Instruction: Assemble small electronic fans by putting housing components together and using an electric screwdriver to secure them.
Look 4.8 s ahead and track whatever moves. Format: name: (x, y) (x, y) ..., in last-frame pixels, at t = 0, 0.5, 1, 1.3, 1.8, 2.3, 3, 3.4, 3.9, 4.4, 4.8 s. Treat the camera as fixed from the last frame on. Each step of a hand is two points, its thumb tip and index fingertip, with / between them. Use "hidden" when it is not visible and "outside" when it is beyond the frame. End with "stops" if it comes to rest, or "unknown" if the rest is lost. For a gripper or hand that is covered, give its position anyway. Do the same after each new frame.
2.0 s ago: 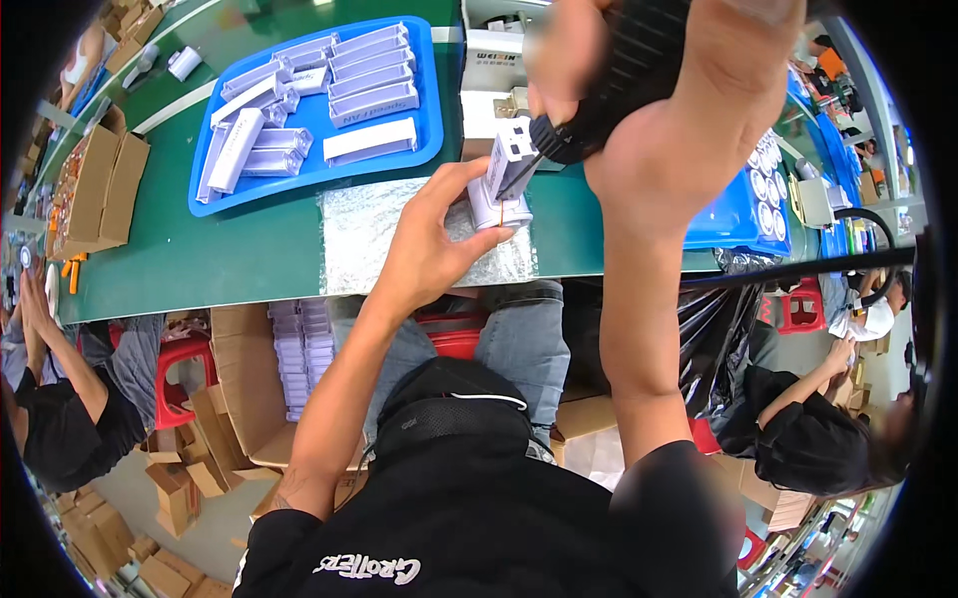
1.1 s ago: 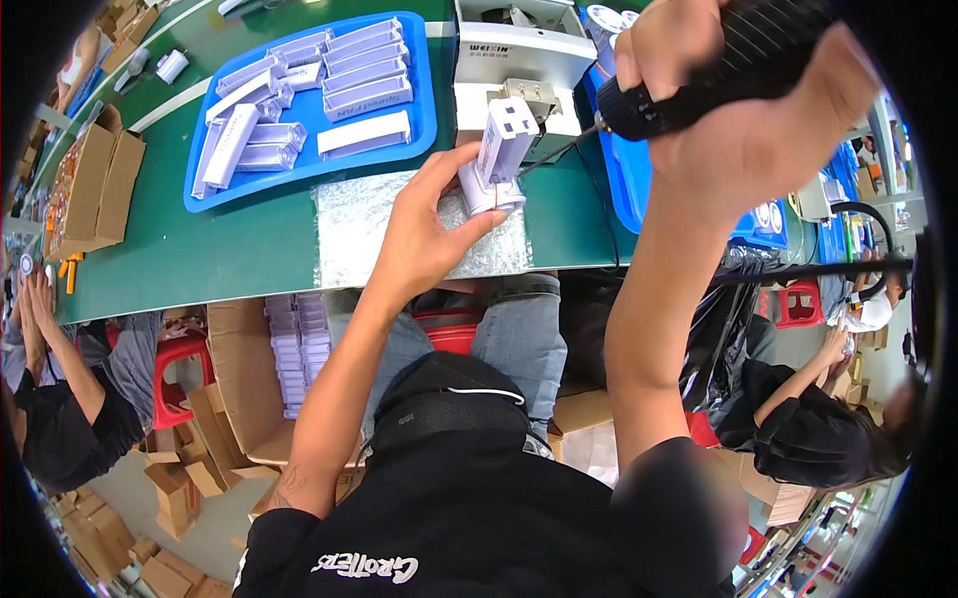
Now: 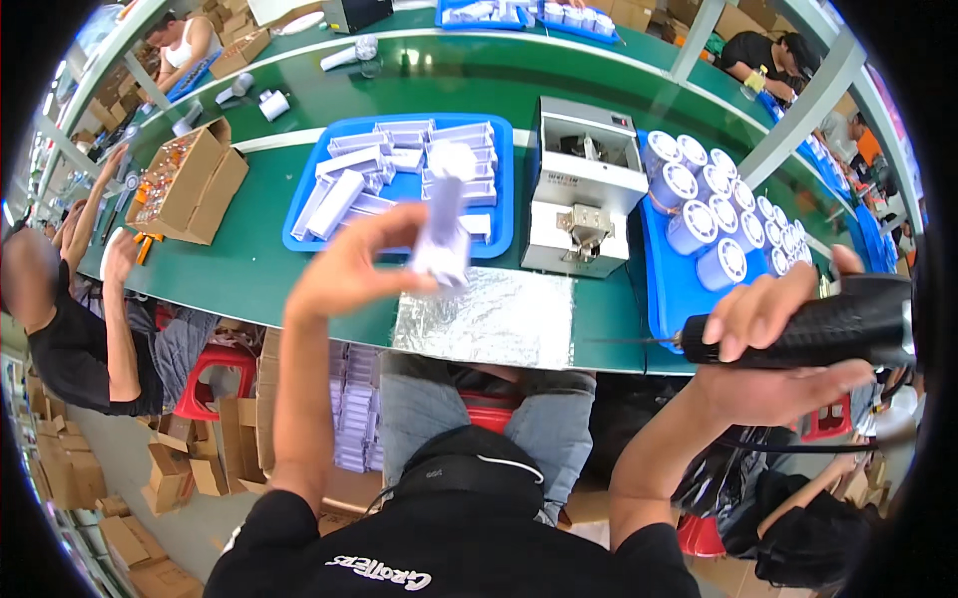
black electric screwdriver: (801, 329) (716, 193) (696, 171) stops
assembled lavender fan body: (445, 224) (465, 97) (433, 102) stops
lavender fan handle shell: (473, 227) (473, 227) (478, 213) (582, 336) (509, 295) (501, 284) (475, 254) (544, 283) (572, 318) (565, 320) (555, 315)
lavender cylindrical fan head: (721, 265) (721, 265) (721, 265) (721, 265) (721, 265) (773, 313) (531, 317) (524, 329) (528, 328) (525, 327) (524, 319)
left hand: (445, 284)/(459, 213) (467, 111)/(455, 105) (453, 230)/(462, 202) (490, 326)/(500, 250) (481, 289)/(491, 265) (491, 290)/(490, 264) (490, 261)/(475, 222) (529, 314)/(533, 263) (541, 353)/(553, 292) (549, 354)/(559, 296) (549, 346)/(546, 295)
right hand: (868, 386)/(828, 221) (599, 295)/(601, 275) (577, 338)/(601, 299) (558, 330)/(564, 299) (749, 313)/(754, 312) (810, 321)/(804, 324) (512, 295)/(517, 287) (532, 297)/(548, 262) (559, 313)/(584, 290) (557, 322)/(576, 295) (564, 320)/(582, 301)

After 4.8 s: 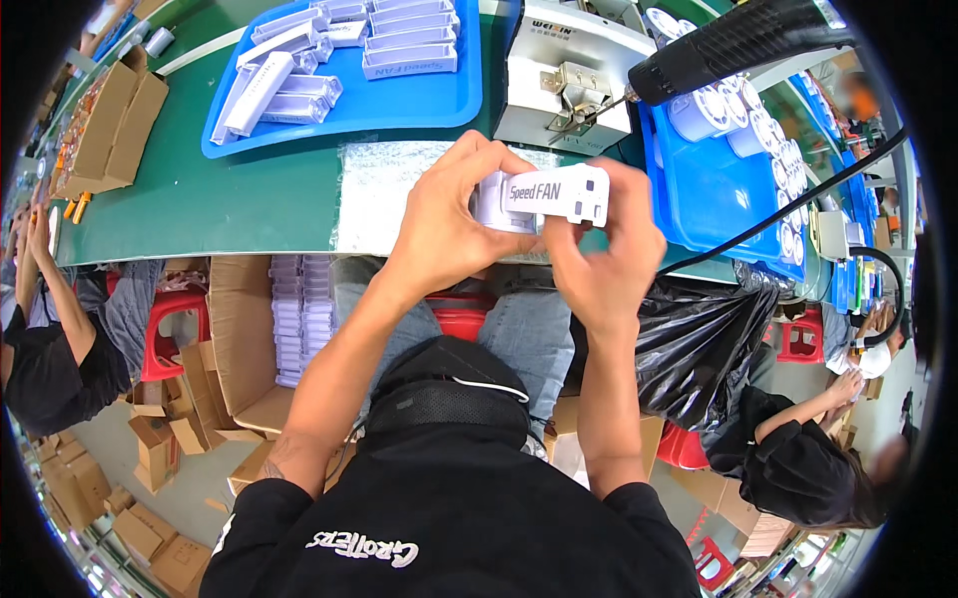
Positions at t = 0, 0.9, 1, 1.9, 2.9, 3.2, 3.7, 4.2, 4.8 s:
black electric screwdriver: (726, 49) (726, 49) (726, 49) (726, 49) outside (778, 70) (718, 43) (755, 14) (792, 66)
lavender fan handle shell: (554, 194) (524, 167) (518, 163) (452, 126) (518, 132) (529, 129) (533, 127) (522, 135) (536, 130)
lavender cylindrical fan head: (501, 205) (474, 211) (482, 206) (458, 176) (496, 177) (499, 178) (499, 174) (504, 179) (507, 178)
left hand: (534, 239)/(528, 175) (507, 219)/(495, 160) (496, 211)/(483, 158) (472, 200)/(464, 131) (513, 207)/(498, 133) (517, 205)/(495, 130) (516, 202)/(506, 124) (516, 213)/(503, 140) (520, 208)/(508, 133)
right hand: (555, 205)/(579, 181) (526, 241)/(545, 231) (542, 242)/(544, 244) (751, 75)/(769, 41) unknown

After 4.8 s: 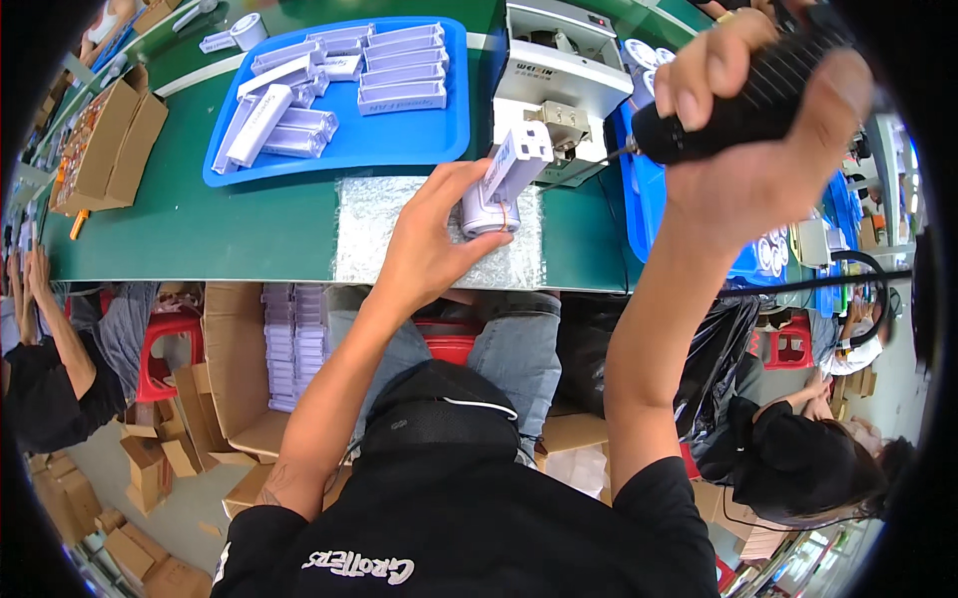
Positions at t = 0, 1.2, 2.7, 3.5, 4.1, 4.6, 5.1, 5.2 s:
black electric screwdriver: (741, 102) (783, 50) (661, 89) (691, 55) (701, 83) (664, 90) (668, 48) (771, 134)

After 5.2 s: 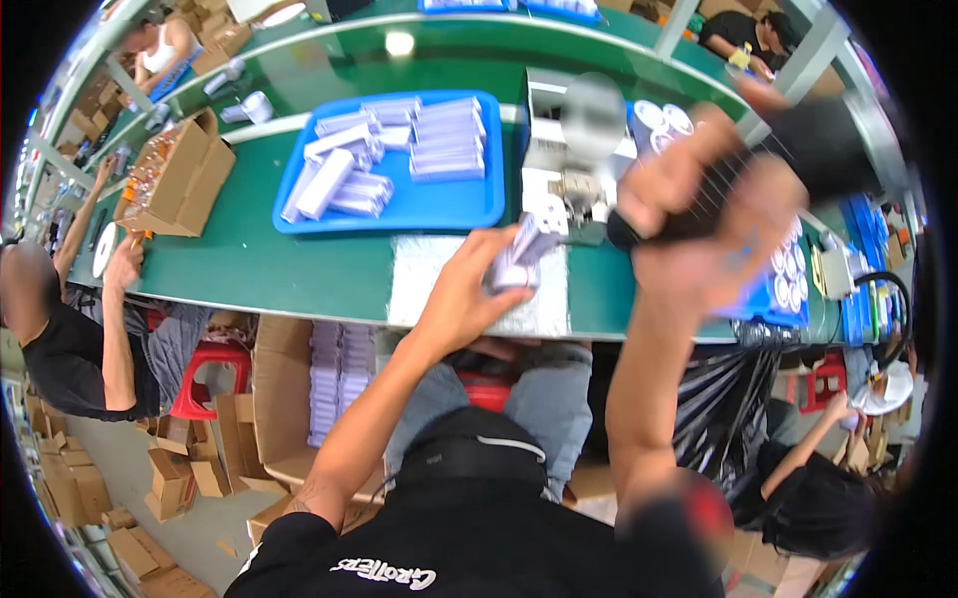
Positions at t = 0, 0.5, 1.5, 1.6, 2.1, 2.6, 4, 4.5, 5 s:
black electric screwdriver: (748, 172) (671, 123) (704, 119) stops
lavender fan handle shell: (539, 232) (415, 43) hidden hidden hidden (399, 80) stops
lavender cylindrical fan head: (513, 274) (431, 75) (363, 74) stops
lavender fan handle shell: (448, 108) (448, 108) hidden hidden (445, 113) (529, 249) hidden (419, 262) (366, 297)
left hand: (520, 295)/(511, 232) (441, 50)/(431, 72) (386, 102)/(396, 85) (403, 100)/(415, 83) (424, 124)/(433, 98) (535, 287)/(509, 251) (432, 264)/(417, 259) (438, 268)/(418, 253) (402, 302)/(375, 290)
right hand: (798, 180)/(721, 92) (601, 265)/(590, 259) (525, 275)/(537, 254) (521, 283)/(532, 266) (552, 311)/(565, 266) (555, 252)/(551, 231) (451, 243)/(469, 243) (446, 255)/(459, 252) (465, 301)/(464, 298)

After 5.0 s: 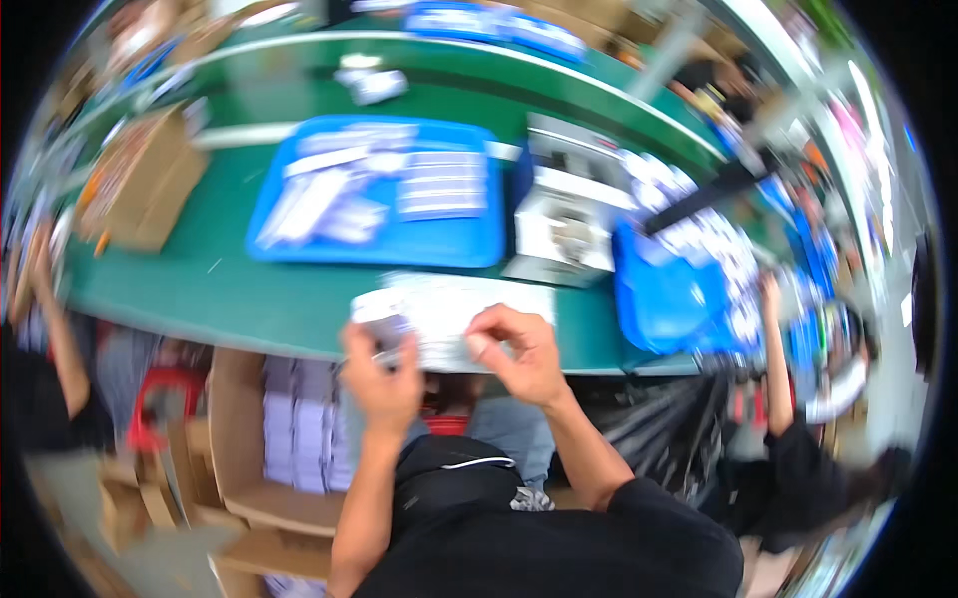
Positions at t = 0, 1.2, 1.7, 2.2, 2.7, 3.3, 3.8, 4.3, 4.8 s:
lavender fan handle shell: (382, 321) (517, 293) (508, 289) (483, 244) (541, 269) (566, 290) (561, 292) (575, 280) (576, 277)
lavender cylindrical fan head: hidden (610, 306) (558, 306) (526, 313) (532, 310) (529, 312) (527, 311) (533, 314) (540, 311)
left hand: (419, 331)/(390, 314) (513, 307)/(525, 284) (516, 306)/(514, 285) (490, 257)/(492, 234) (533, 310)/(531, 271) (536, 335)/(535, 277) (541, 334)/(537, 284) (550, 328)/(544, 282) (552, 329)/(552, 278)
right hand: (485, 338)/(483, 334) (589, 316)/(633, 308) (574, 318)/(580, 302) (522, 303)/(525, 295) (545, 303)/(556, 273) (551, 299)/(557, 279) (550, 303)/(551, 277) (595, 301)/(600, 289) (574, 310)/(576, 285)

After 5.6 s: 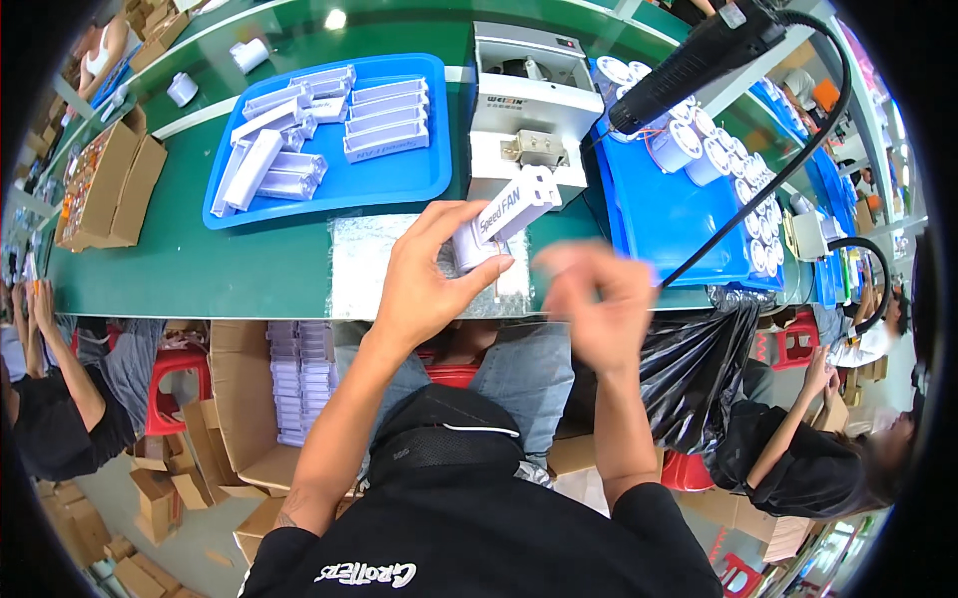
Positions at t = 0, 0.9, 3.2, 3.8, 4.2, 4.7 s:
black electric screwdriver: (692, 67) (650, 68) (643, 108) (588, 115) (635, 74) (703, 123)
lavender fan handle shell: (516, 205) (492, 201) (497, 189) (496, 187) (492, 190) (500, 190)
left hand: (501, 266)/(486, 210) (485, 272)/(471, 206) (488, 266)/(466, 197) stops
right hand: (574, 255)/(574, 236) outside outside outside outside unknown

